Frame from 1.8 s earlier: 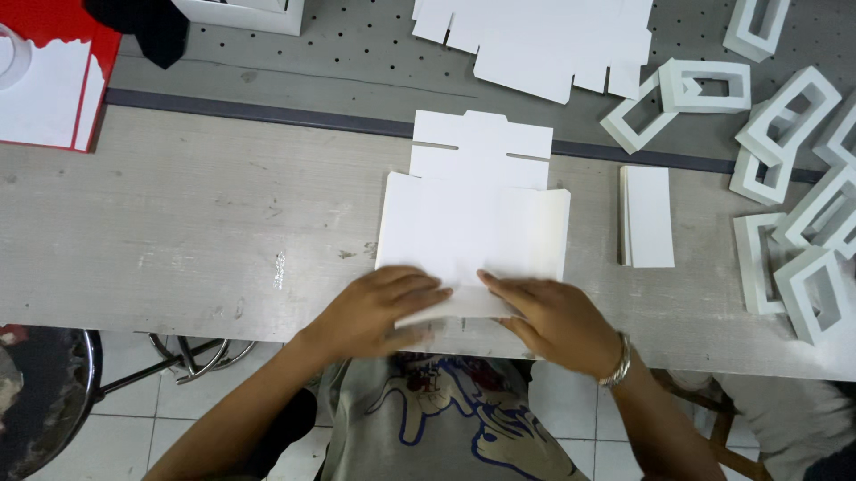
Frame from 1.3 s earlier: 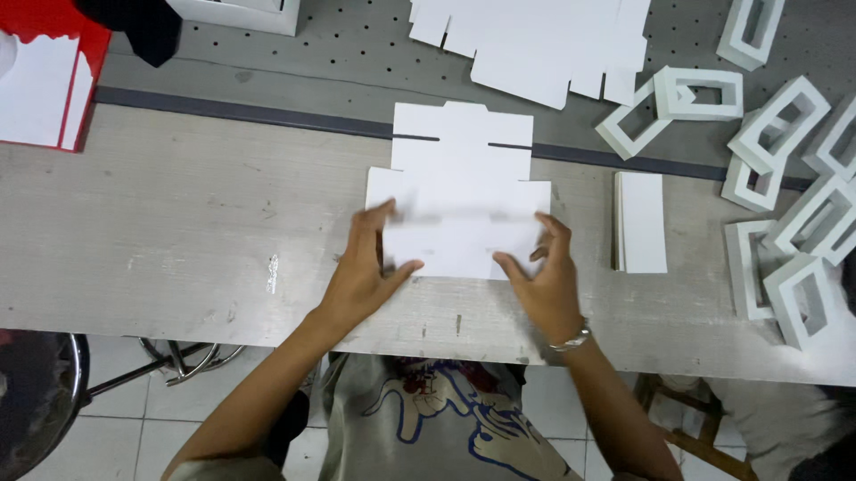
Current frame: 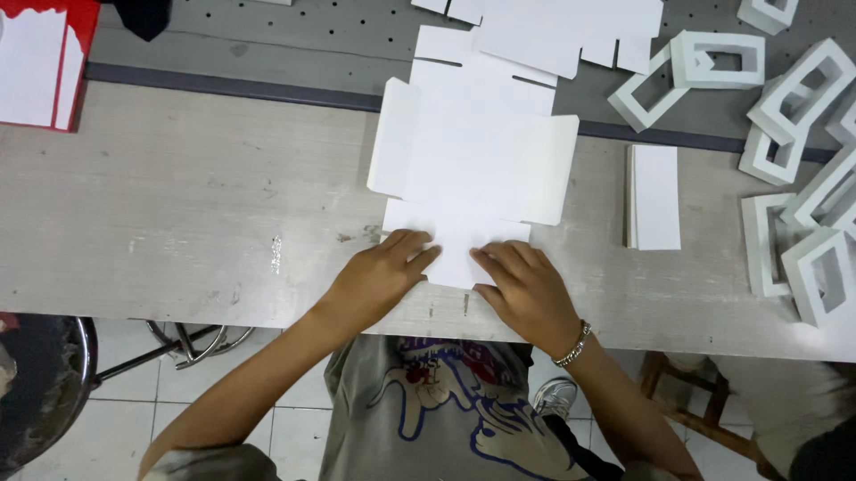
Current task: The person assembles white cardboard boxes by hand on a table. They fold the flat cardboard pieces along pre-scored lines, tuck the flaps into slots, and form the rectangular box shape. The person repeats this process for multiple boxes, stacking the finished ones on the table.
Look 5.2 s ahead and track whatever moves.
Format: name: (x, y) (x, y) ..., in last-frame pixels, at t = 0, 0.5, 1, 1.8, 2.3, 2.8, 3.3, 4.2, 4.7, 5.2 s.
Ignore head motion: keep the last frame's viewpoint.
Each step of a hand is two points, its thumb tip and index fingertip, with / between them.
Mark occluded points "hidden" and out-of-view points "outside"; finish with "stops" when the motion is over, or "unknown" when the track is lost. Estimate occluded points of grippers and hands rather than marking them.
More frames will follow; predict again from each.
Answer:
white cardboard box blank: (471, 155) (473, 148) (471, 149) (467, 150) (462, 140) (461, 134) (462, 163) (479, 209) stops
left hand: (418, 275)/(435, 251) (442, 213)/(454, 203) (449, 269)/(461, 217) (441, 205)/(453, 192) (442, 179)/(448, 165) (468, 176)/(465, 124) (445, 220)/(460, 176) (388, 245)/(396, 239) (400, 224)/(382, 221) (406, 207)/(381, 155)
right hand: (476, 286)/(472, 258) (480, 218)/(487, 197) (456, 286)/(460, 222) (484, 209)/(479, 198) (473, 191)/(480, 175) (434, 224)/(467, 135) (466, 245)/(450, 180) (419, 280)/(408, 231) (417, 224)/(427, 222) (412, 209)/(414, 203)

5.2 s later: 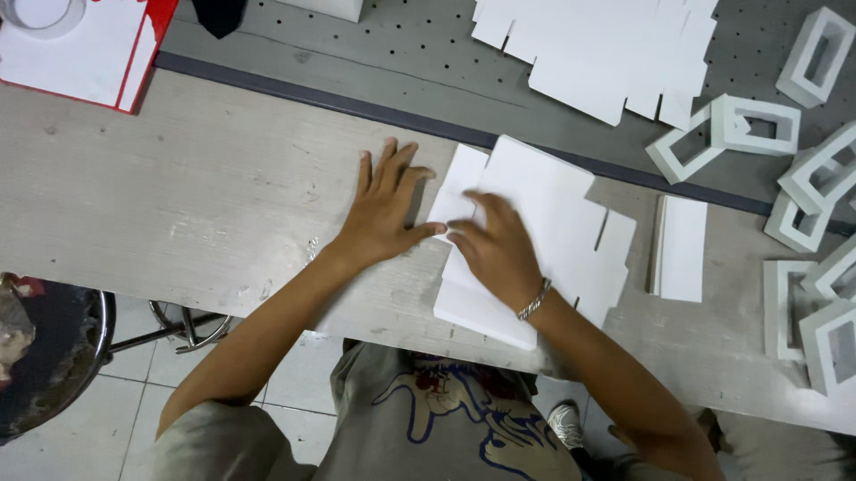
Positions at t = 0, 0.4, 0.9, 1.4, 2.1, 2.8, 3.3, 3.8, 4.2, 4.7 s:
white cardboard box blank: (516, 243) (518, 246) (521, 277) (464, 213) (453, 227) (452, 222) (449, 216) (483, 227) (483, 240) (487, 231)
left hand: (447, 230)/(430, 176) (445, 237)/(437, 197) (449, 223)/(444, 239) (517, 249)/(532, 226) (494, 248)/(513, 238) (510, 258)/(506, 239) (464, 178)/(447, 82) (429, 201)/(404, 149) (422, 355)/(466, 306) (429, 281)/(439, 239)
right hand: (452, 231)/(454, 226) (449, 282)/(442, 228) (517, 183)/(520, 145) (547, 238)/(542, 228) (519, 259)/(535, 263) (496, 292)/(519, 249) (520, 270)/(529, 266) (487, 370)/(482, 260) (503, 379)/(481, 316) (547, 286)/(536, 270)

